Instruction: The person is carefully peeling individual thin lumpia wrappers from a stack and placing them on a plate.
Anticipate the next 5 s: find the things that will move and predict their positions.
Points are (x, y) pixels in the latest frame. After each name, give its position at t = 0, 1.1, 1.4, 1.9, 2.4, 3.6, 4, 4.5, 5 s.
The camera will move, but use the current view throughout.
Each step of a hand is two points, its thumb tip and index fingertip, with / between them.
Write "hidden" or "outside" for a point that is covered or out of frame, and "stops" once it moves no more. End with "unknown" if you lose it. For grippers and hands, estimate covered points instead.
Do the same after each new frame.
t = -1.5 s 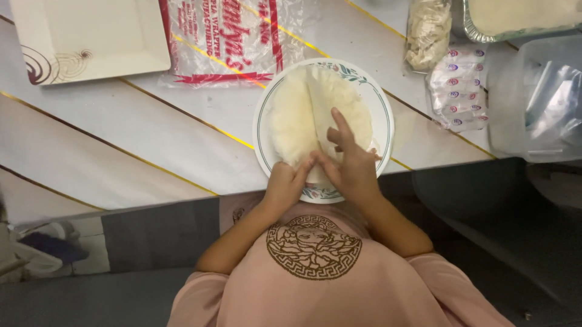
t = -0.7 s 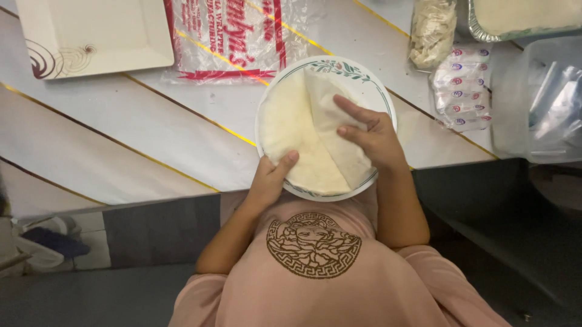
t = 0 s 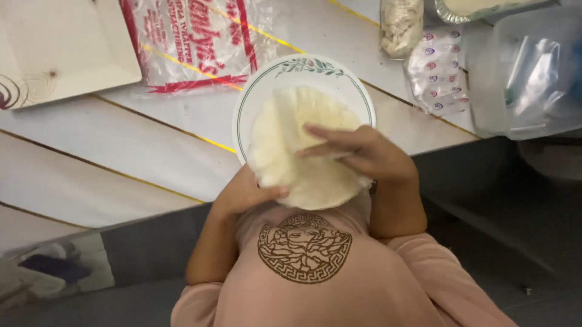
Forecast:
stack of round lumpia wrappers: (305, 150) (303, 144) (295, 140) (297, 147) (301, 158) (279, 154) (277, 155) (290, 161) (275, 154)
thin lumpia wrapper: (305, 132) (328, 114) (308, 124) (309, 126) (332, 135) (353, 112) (365, 107) (390, 85) (416, 61)
left hand: (295, 179)/(294, 157) (292, 156)/(293, 163) (289, 163)/(276, 149) (282, 145)/(276, 158) (271, 158)/(269, 180) (240, 155)/(228, 179) (234, 151)/(226, 175) (248, 151)/(248, 164) (234, 144)/(225, 159)
right hand: (330, 155)/(309, 126) (348, 97)/(352, 101) (315, 118)/(325, 126) (307, 131)/(319, 123) (350, 102)/(356, 123) (387, 68)/(405, 99) (409, 60)/(419, 92) (431, 31)/(452, 66) (475, 1)/(494, 48)

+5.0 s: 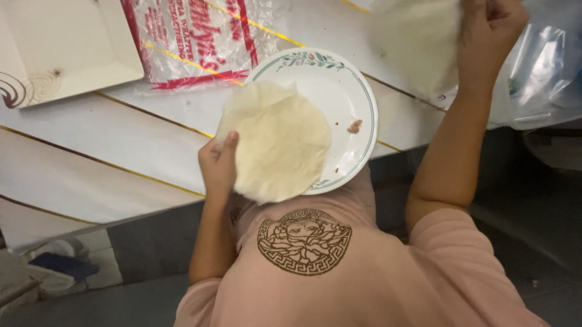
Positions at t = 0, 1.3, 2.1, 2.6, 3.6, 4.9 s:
stack of round lumpia wrappers: (275, 142) (287, 130) stops
thin lumpia wrapper: hidden (275, 120) (296, 101) (283, 108) (282, 121) (283, 125)
left hand: (234, 132)/(225, 148) (220, 134)/(270, 117) (260, 144)/(253, 121) (261, 147)/(249, 122) (270, 147)/(274, 147) (276, 151)/(280, 147)
right hand: outside/(495, 27) (260, 172)/(261, 154) (344, 79)/(355, 56) (271, 156)/(272, 143) (277, 148)/(276, 127) (281, 154)/(279, 139)

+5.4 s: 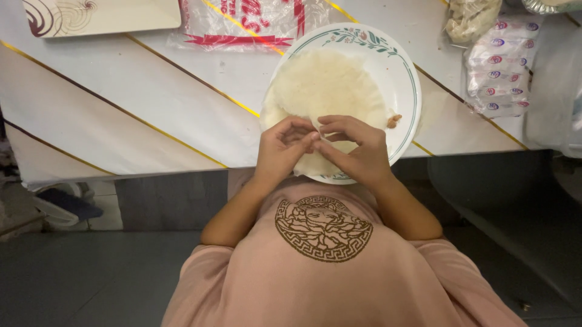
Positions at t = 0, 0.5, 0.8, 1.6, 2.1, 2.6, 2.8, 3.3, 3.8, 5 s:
thin lumpia wrapper: (324, 109) (325, 113) (345, 119) (306, 105) (300, 113) (293, 120) (290, 128) (302, 127) (290, 123) (311, 125)
left hand: (317, 134)/(314, 126) (317, 133)/(309, 119) (283, 113)/(263, 80) (267, 132)/(275, 107) (290, 137)/(277, 111) (274, 132)/(276, 127) (279, 128)/(278, 130) (284, 132)/(284, 140) (292, 132)/(292, 145) (276, 127)/(277, 137)
right hand: (315, 146)/(321, 131) (328, 135)/(327, 136) (382, 121)/(375, 120) (279, 165)/(284, 139) (304, 130)/(302, 130) (307, 130)/(309, 130) (300, 140)/(303, 140) (315, 126)/(314, 132) (317, 129)/(319, 105) (331, 106)/(331, 112)

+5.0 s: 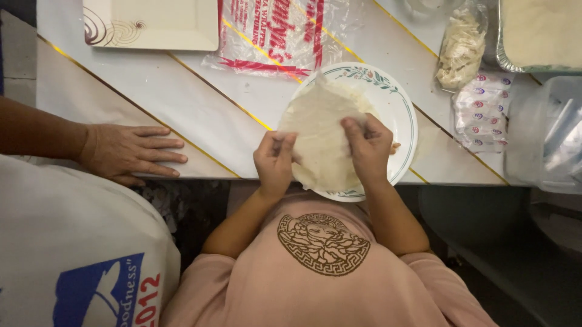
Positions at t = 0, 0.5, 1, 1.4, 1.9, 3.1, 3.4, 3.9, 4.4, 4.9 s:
thin lumpia wrapper: (326, 136) (321, 148) (319, 154) (323, 159) (317, 153) (317, 132) (320, 135) (324, 136) (338, 118) (340, 108)
thin lumpia wrapper: hidden hidden hidden hidden hidden (304, 138) (307, 139) (307, 139) (309, 123) (305, 113)
left hand: (295, 135)/(294, 145) (307, 133)/(305, 138) (292, 129)/(298, 127) (313, 136)/(308, 144) (314, 133)/(301, 129) (300, 132)/(287, 120) (311, 129)/(305, 139) (287, 121)/(289, 130) (288, 116)/(288, 119) (322, 129)/(310, 120)
right hand: (344, 121)/(344, 126) (323, 150)/(328, 135) (329, 136)/(329, 139) (325, 139)/(331, 127) (330, 138)/(332, 136) (325, 128)/(330, 127) (316, 130)/(325, 123) (336, 126)/(344, 135) (363, 100)/(363, 111) (330, 132)/(341, 112)

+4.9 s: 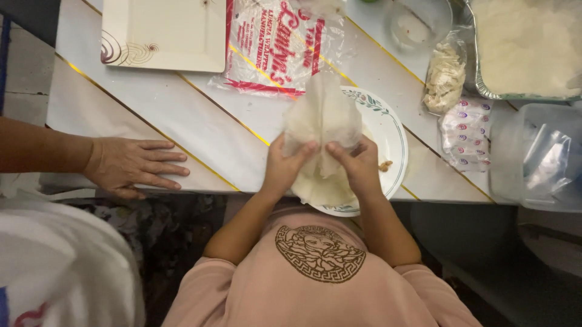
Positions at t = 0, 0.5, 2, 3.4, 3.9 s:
thin lumpia wrapper: (338, 125) (347, 142) (355, 142) (351, 144) (358, 138)
thin lumpia wrapper: (306, 129) (309, 143) (309, 140) stops
left hand: (321, 144)/(310, 136) (305, 122)/(304, 125) (318, 125)/(308, 119) (317, 126)/(309, 119) (305, 124)/(302, 120)
right hand: (329, 147)/(339, 129) (347, 129)/(351, 129) (348, 127)/(353, 129) (330, 128)/(344, 118) (345, 126)/(359, 113)

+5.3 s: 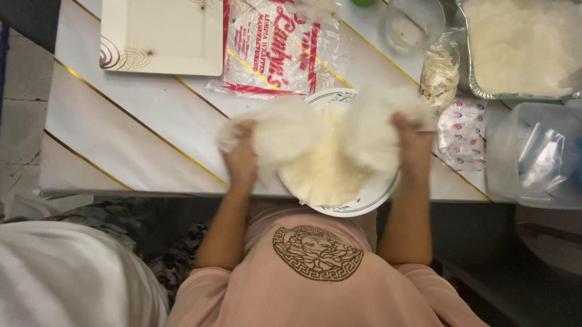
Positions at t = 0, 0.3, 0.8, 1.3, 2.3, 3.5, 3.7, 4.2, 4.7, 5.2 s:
thin lumpia wrapper: (384, 127) (405, 124) (309, 122) (314, 153) (533, 32) stops
thin lumpia wrapper: (271, 134) (266, 137) (297, 140) (308, 159) hidden hidden hidden hidden hidden hidden
left hand: (234, 134)/(248, 126) (256, 130)/(257, 121) (278, 146)/(293, 141) (260, 141)/(291, 130) (281, 72)/(253, 40) (303, 89)/(270, 53) (303, 88)/(269, 52) stops
right hand: (385, 112)/(399, 110) (407, 114)/(418, 104) (296, 164)/(308, 133) (351, 146)/(351, 115) (427, 76)/(462, 56) (421, 94)/(415, 90) (419, 93)/(413, 89) stops

